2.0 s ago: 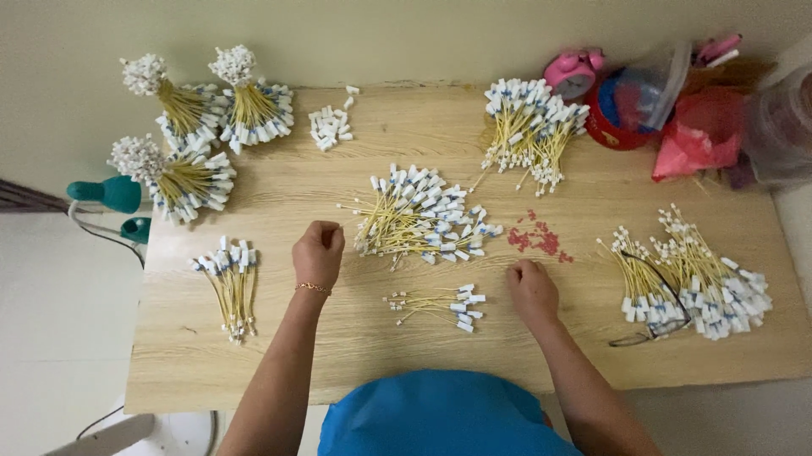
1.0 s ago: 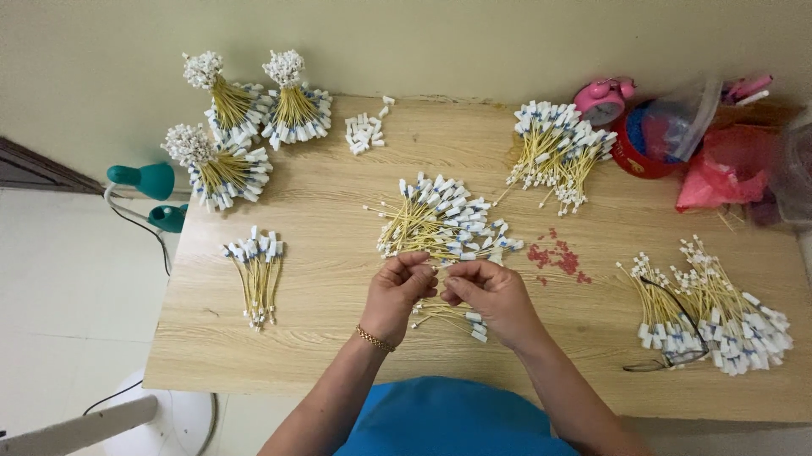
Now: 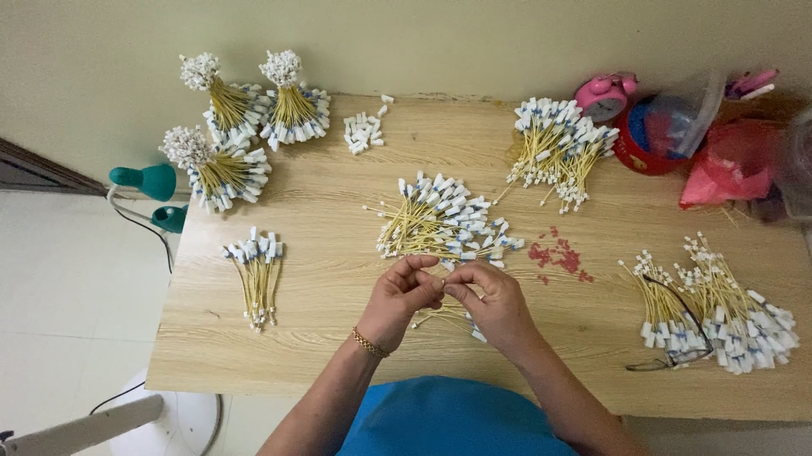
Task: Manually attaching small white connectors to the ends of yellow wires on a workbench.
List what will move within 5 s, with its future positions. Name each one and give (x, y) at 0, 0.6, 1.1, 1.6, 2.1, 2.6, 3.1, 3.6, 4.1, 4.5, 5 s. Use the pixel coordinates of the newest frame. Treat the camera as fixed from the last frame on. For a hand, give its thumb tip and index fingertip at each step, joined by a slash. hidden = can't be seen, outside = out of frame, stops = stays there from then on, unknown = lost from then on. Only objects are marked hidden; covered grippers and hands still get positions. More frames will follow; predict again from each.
yellow wire with white connectors: (443, 280) (440, 287) (442, 287) (441, 285) (441, 284) (442, 287) (442, 299) hidden hidden hidden hidden
yellow wire with white connectors: hidden hidden hidden hidden hidden hidden hidden (401, 234) (411, 219) (402, 218) (410, 239)
left hand: (435, 282)/(435, 263) (431, 284)/(431, 262) (432, 282)/(434, 263) (432, 282)/(434, 261) (433, 282)/(434, 259) (435, 281)/(435, 262) (404, 296)/(408, 288) (394, 244)/(384, 237) (384, 221)/(380, 220) (375, 244)/(371, 237) (379, 258)/(379, 250)
right hand: (446, 288)/(451, 284) (448, 289)/(444, 285) (448, 289)/(445, 283) (447, 290)/(444, 285) (450, 288)/(444, 284) (446, 286)/(444, 282) (469, 292)/(469, 282) (544, 302)/(546, 296) (542, 282)/(547, 278) (546, 274)/(548, 274) (542, 286)/(541, 283)

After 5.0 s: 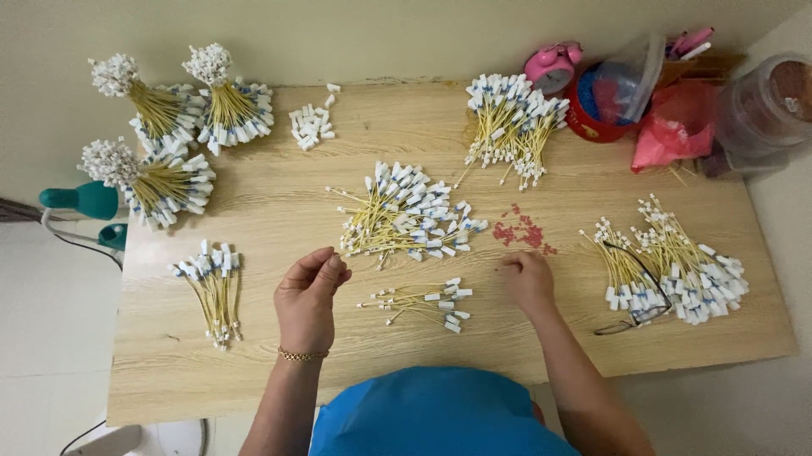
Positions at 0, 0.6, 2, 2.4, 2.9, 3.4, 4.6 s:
yellow wire with white connectors: (364, 237) (374, 241) (401, 276) (400, 281) (405, 288) (420, 293) hidden
left hand: (333, 261)/(332, 252) (347, 262)/(348, 254) (392, 282)/(385, 261) (392, 282)/(387, 260) (393, 288)/(390, 259) (381, 298)/(378, 283) (314, 237)/(308, 235)
right hand: (508, 264)/(506, 261) (497, 270)/(503, 268) (408, 282)/(408, 273) (405, 285)/(407, 279) (413, 290)/(408, 285) (402, 300)/(395, 292) (512, 267)/(515, 260)

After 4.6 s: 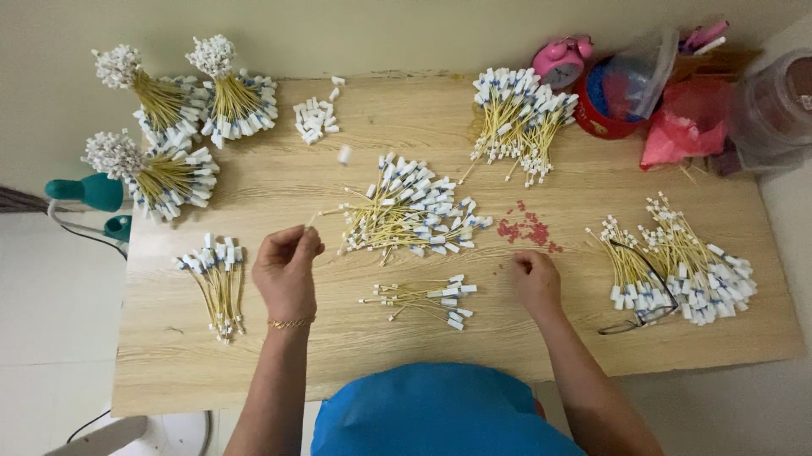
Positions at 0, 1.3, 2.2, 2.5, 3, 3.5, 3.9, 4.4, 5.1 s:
yellow wire with white connectors: (325, 193) (414, 258) (411, 277) (410, 280) (411, 287) (417, 294) hidden hidden hidden
yellow wire with white connectors: hidden hidden hidden hidden hidden hidden (382, 208) (380, 203) (399, 232)
left hand: (313, 234)/(307, 232) (394, 271)/(394, 263) (403, 280)/(399, 257) (402, 283)/(401, 259) (403, 288)/(401, 265) (378, 291)/(373, 280) (380, 216)/(370, 210) (354, 207)/(348, 203) (374, 253)/(379, 245)
right hand: (516, 264)/(518, 257) (432, 269)/(426, 260) (412, 280)/(416, 268) (412, 283)/(413, 277) (414, 287)/(410, 282) (455, 276)/(452, 269) (520, 275)/(525, 268) (504, 266)/(511, 266) (448, 245)/(441, 240)

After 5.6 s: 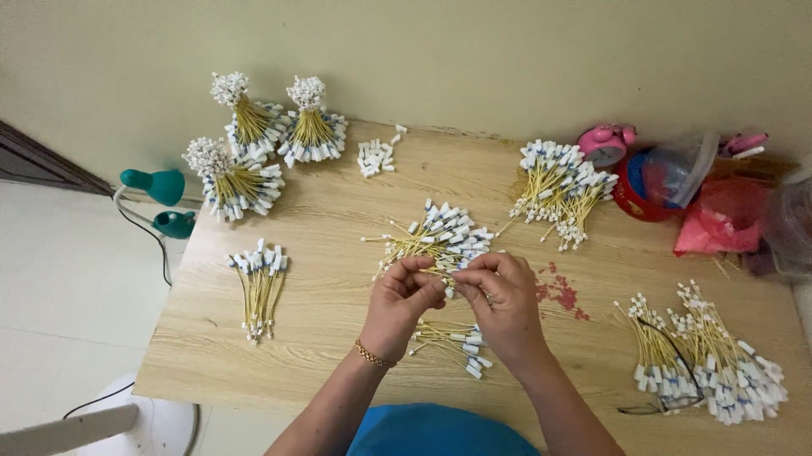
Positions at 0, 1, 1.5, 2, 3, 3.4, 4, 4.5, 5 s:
yellow wire with white connectors: (447, 279) (451, 296) (456, 304) (448, 326) hidden hidden hidden hidden hidden
yellow wire with white connectors: hidden hidden hidden hidden (418, 254) (409, 245) (434, 268) (443, 278) (445, 297)
left hand: (436, 284)/(431, 264) (444, 295)/(443, 270) (449, 303)/(450, 277) (439, 329)/(441, 303) (398, 251)/(398, 249) (382, 234)/(382, 231) (411, 281)/(411, 276) (418, 291)/(421, 286) (437, 301)/(437, 291)
right hand: (455, 286)/(456, 278) (459, 300)/(457, 295) (462, 307)/(460, 303) (450, 329)/(446, 325) (566, 338)/(569, 333) (543, 318)/(549, 320) (531, 309)/(534, 305) (524, 297)/(529, 291) (462, 307)/(453, 299)

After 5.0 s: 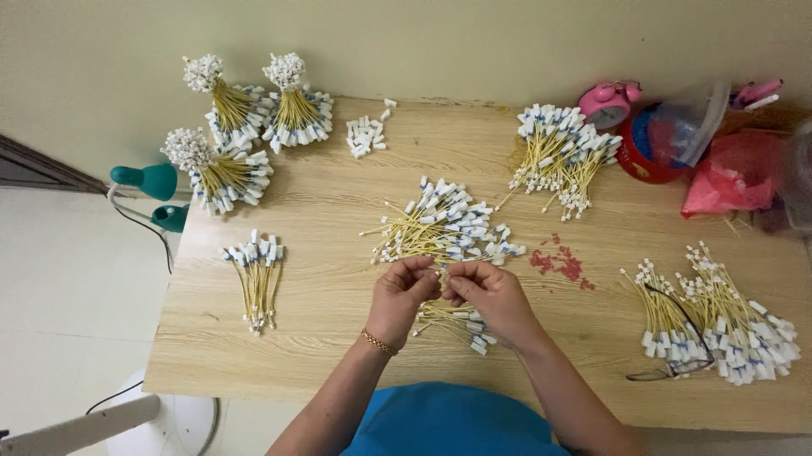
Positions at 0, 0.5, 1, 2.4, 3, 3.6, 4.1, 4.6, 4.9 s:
yellow wire with white connectors: hidden hidden hidden (396, 226) (396, 218) (403, 227) (445, 265) (450, 275) (452, 280)
left hand: (431, 274)/(432, 264) (438, 279)/(436, 260) (442, 282)/(441, 260) (377, 223)/(379, 215) (368, 215)/(363, 216) (377, 229)/(380, 224) (433, 272)/(435, 263) (440, 277)/(437, 261) (444, 280)/(442, 262)
right hand: (457, 279)/(447, 272) (452, 282)/(455, 275) (453, 287)/(458, 281) (520, 296)/(520, 286) (547, 284)/(552, 281) (512, 271)/(512, 274) (468, 278)/(462, 273) (458, 284)/(459, 275) (457, 286)/(459, 277)

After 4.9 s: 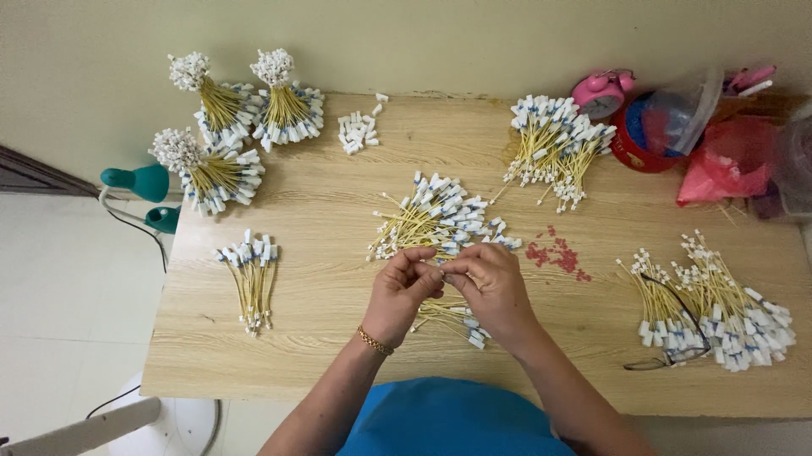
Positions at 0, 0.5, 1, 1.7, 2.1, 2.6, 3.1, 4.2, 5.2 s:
yellow wire with white connectors: (443, 272) (445, 275) (436, 294) hidden hidden hidden hidden hidden hidden
yellow wire with white connectors: hidden hidden hidden (381, 247) (369, 208) (417, 229) (424, 248) (439, 271) (446, 282)
left hand: (435, 273)/(433, 255) (438, 273)/(439, 253) (432, 294)/(434, 277) (359, 247)/(358, 249) (346, 208)/(343, 206) (397, 248)/(398, 243) (405, 260)/(405, 253) (428, 274)/(425, 261) (435, 279)/(436, 259)
right hand: (448, 278)/(449, 269) (447, 281)/(448, 273) (440, 294)/(437, 290) (557, 294)/(562, 289) (545, 290)/(551, 286) (537, 277)/(545, 277) (555, 282)/(559, 278) (447, 277)/(445, 271) (453, 287)/(450, 282)

